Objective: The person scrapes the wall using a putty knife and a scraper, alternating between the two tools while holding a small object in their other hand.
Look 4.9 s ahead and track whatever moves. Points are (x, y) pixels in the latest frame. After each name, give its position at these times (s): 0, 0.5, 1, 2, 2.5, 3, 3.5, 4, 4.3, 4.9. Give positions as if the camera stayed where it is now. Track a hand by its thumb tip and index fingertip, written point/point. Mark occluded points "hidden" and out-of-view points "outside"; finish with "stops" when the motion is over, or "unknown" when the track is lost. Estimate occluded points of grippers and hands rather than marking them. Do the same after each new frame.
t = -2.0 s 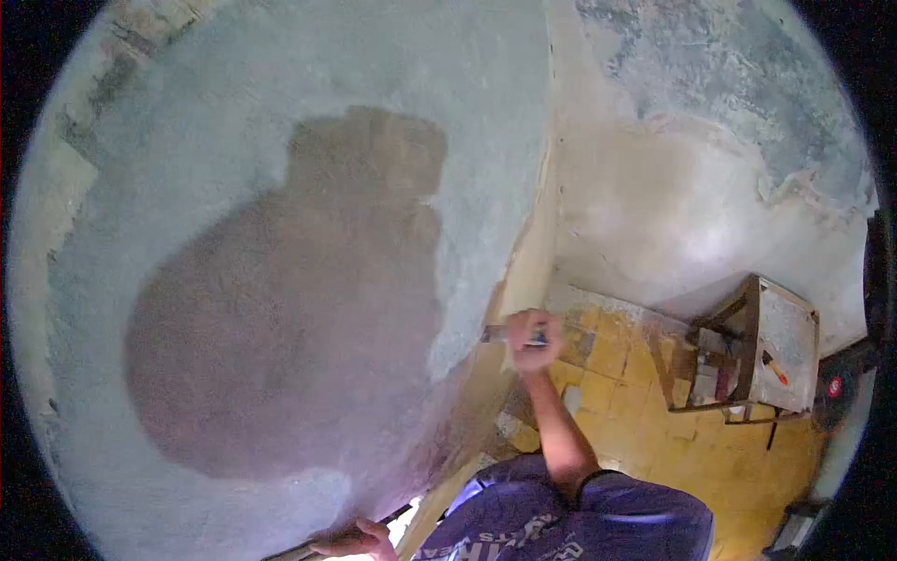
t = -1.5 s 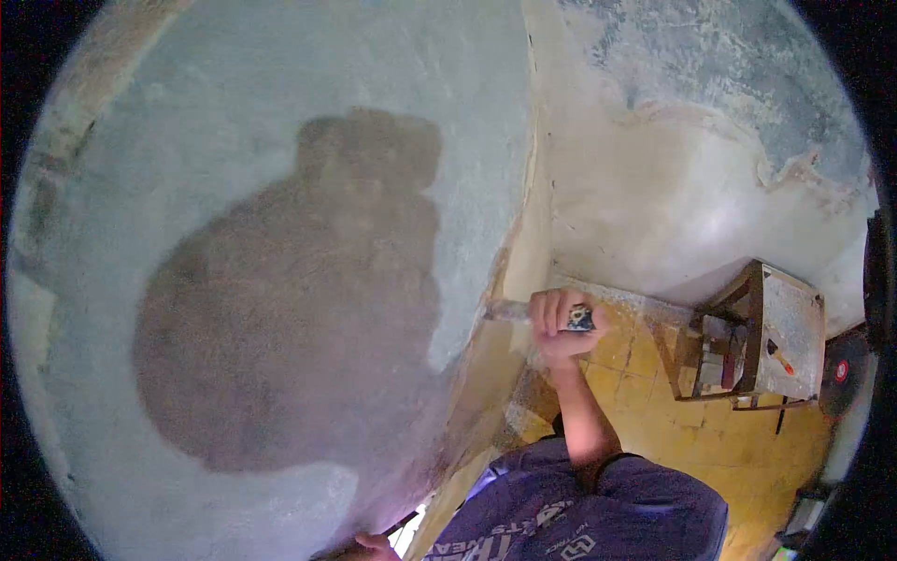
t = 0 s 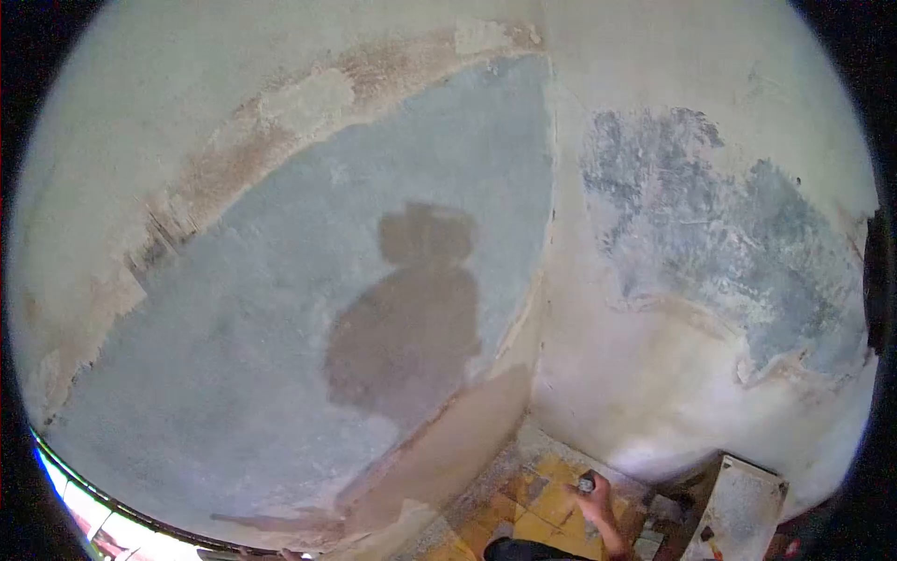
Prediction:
putty knife with dark handle: (586, 484) (538, 450) (507, 420) (460, 442) (471, 423) (483, 412) (479, 400) (479, 395) (481, 392) (475, 406)
flat white scraper: (231, 555) (481, 528) (521, 499) (528, 519) (504, 529) (497, 548) (497, 530) (489, 526) stops
left hand: (286, 531)/(260, 528) (472, 533)/(458, 526) (510, 504)/(513, 512) (525, 526)/(516, 537) (514, 528)/(489, 542) (504, 551)/outside (514, 537)/(502, 543) (515, 528)/(505, 531) stops
right hand: (568, 486)/(579, 484) (530, 456)/(534, 449) (500, 431)/(505, 423) (454, 455)/(453, 447) (468, 440)/(464, 433) (492, 436)/(487, 431) (491, 428)/(490, 421) (479, 418)/(490, 408) (491, 421)/(493, 415) (477, 432)/(481, 417)

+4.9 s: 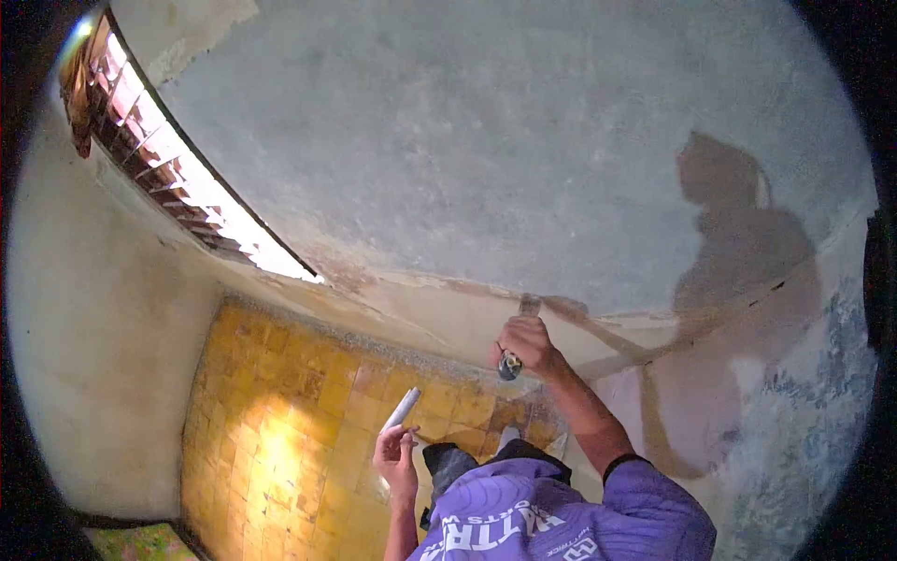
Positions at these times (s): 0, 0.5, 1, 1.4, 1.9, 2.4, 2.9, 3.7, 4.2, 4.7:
putty knife with dark handle: (520, 334) (449, 400) (404, 358) (354, 310) (377, 303) (360, 294) (368, 306) (386, 304) (395, 315) (404, 300)
flat white scraper: (401, 411) (374, 433) (322, 390) (310, 349) (301, 330) (303, 322) (308, 317) (311, 322) (326, 343) (319, 351)
left hand: (408, 436)/(402, 429) (383, 456)/(377, 450) (329, 412)/(324, 404) (311, 370)/(308, 363) (297, 350)/(295, 344) (299, 342)/(297, 336) (302, 337)/(300, 328) (308, 343)/(306, 336) (325, 364)/(321, 357) (324, 375)/(318, 368)
right hand: (492, 352)/(510, 348) (443, 412)/(446, 394) (382, 363)/(397, 365) (339, 330)/(350, 338) (360, 315)/(365, 319) (336, 318)/(343, 321) (345, 332)/(348, 328) (355, 343)/(356, 336) (371, 346)/(372, 340) (384, 328)/(389, 324)

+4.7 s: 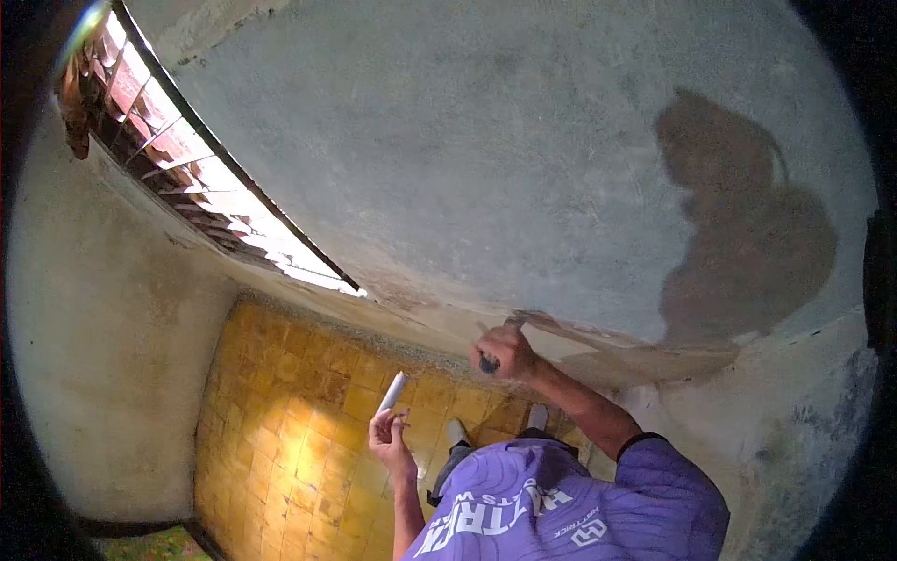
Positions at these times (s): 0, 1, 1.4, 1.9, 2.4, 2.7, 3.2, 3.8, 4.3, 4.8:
putty knife with dark handle: (499, 345) (486, 392) (533, 373) (522, 358) (524, 351) (507, 385) (660, 436) (696, 427) (786, 380) (742, 395)
flat white scraper: (391, 394) (393, 391) (408, 376) (426, 381) (408, 385) (404, 379) (433, 350) (533, 357) (591, 335) (626, 327)
left hand: (398, 420)/(392, 412) (397, 416)/(391, 407) (409, 401)/(404, 393) (427, 409)/(421, 399) (410, 410)/(403, 402) (402, 405)/(396, 395) (426, 374)/(421, 366) (513, 389)/(512, 374) (580, 377)/(575, 345) (613, 347)/(614, 349)
right hand: (476, 375)/(484, 372) (480, 403)/(485, 388) (487, 403)/(509, 398) (482, 396)/(499, 394) (486, 383)/(494, 381) (500, 403)/(503, 387) (656, 443)/(663, 449) (687, 436)/(698, 428) (774, 393)/(784, 382) (737, 404)/(740, 389)

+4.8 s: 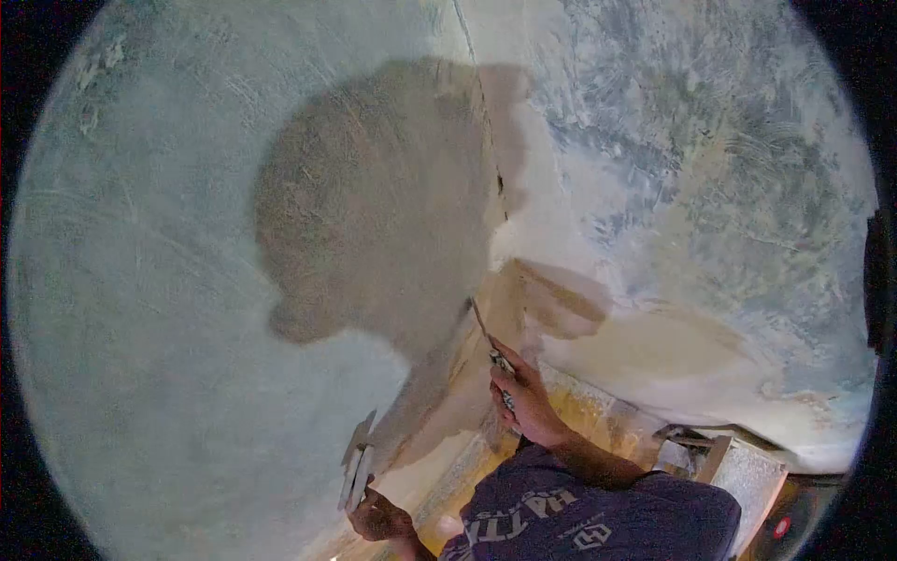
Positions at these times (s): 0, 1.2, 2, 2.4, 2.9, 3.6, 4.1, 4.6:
putty knife with dark handle: (495, 353) (474, 409) (494, 353) (503, 334) (506, 330) (504, 337) (492, 375) (500, 346)
flat white scraper: (356, 477) (275, 550) (291, 516) hidden hidden (297, 507) (284, 516) (276, 522)
left hand: (367, 494)/(367, 497) (323, 532)/(287, 546) (349, 494)/(297, 508) (341, 496)/(291, 512) (345, 489)/(306, 502) (349, 486)/(292, 506) (350, 484)/(301, 499) (338, 490)/(310, 487)
right hand: (495, 375)/(491, 346) (462, 417)/(468, 385) (487, 359)/(489, 316) (501, 348)/(499, 298) (496, 345)/(500, 299) (486, 339)/(495, 298) (485, 358)/(481, 334) (490, 341)/(494, 312)

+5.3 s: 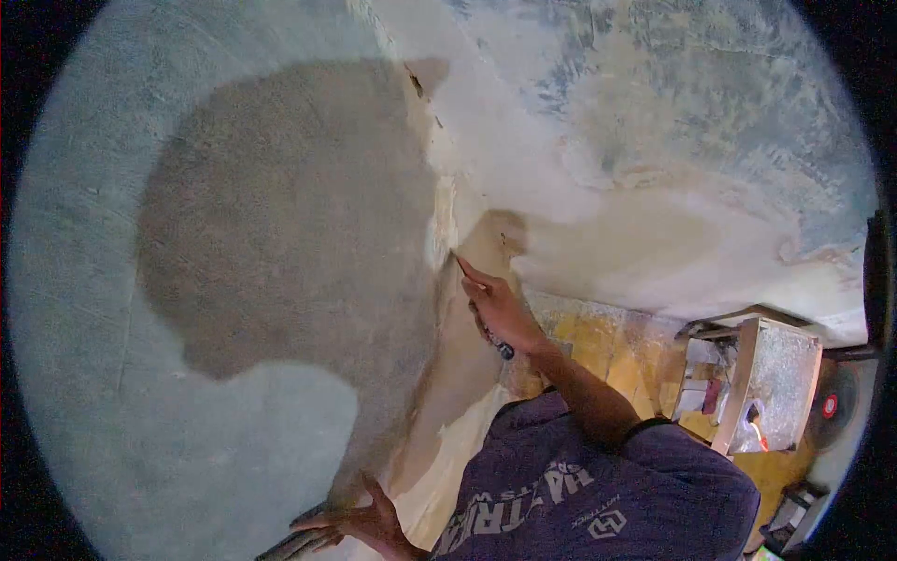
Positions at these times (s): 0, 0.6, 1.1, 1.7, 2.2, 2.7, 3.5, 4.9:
putty knife with dark handle: (475, 300) (480, 317) (544, 396) (593, 438) (460, 338) hidden hidden hidden
flat white scraper: (294, 544) (292, 546) outside (392, 557) outside outside outside (414, 549)
left hand: (366, 478)/(307, 509) (364, 477)/(296, 524) (398, 547)/outside outside outside outside outside outside
right hand: (466, 290)/(459, 265) (464, 300)/(461, 276) (536, 408)/(531, 395) (585, 425)/(580, 426) (440, 375)/(423, 279) unknown

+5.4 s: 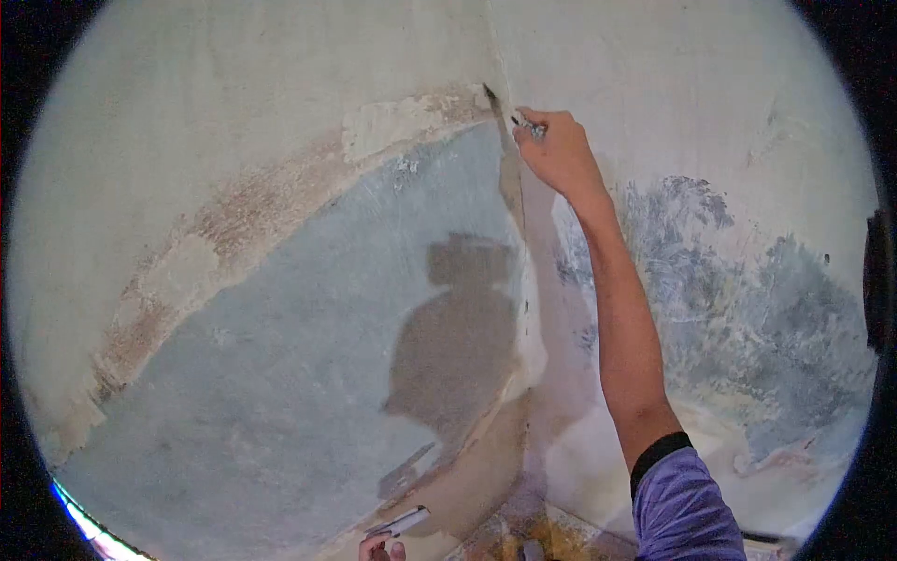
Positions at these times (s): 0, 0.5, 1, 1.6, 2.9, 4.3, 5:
putty knife with dark handle: (519, 119) (514, 108) (513, 101) (505, 75) (480, 210) (320, 319) (304, 354)
flat white scraper: (398, 525) (388, 521) (379, 520) (377, 520) (368, 519) outside outside
left hand: (397, 545)/(386, 537) (390, 541)/(379, 533) (380, 541)/(371, 532) (375, 543)/(367, 534) (365, 539)/(359, 533) outside outside
right hand: (520, 134)/(521, 119) (513, 118)/(521, 101) (512, 105)/(518, 91) (501, 90)/(515, 78) (492, 236)/(492, 205) (345, 355)/(332, 316) (320, 379)/(317, 352)

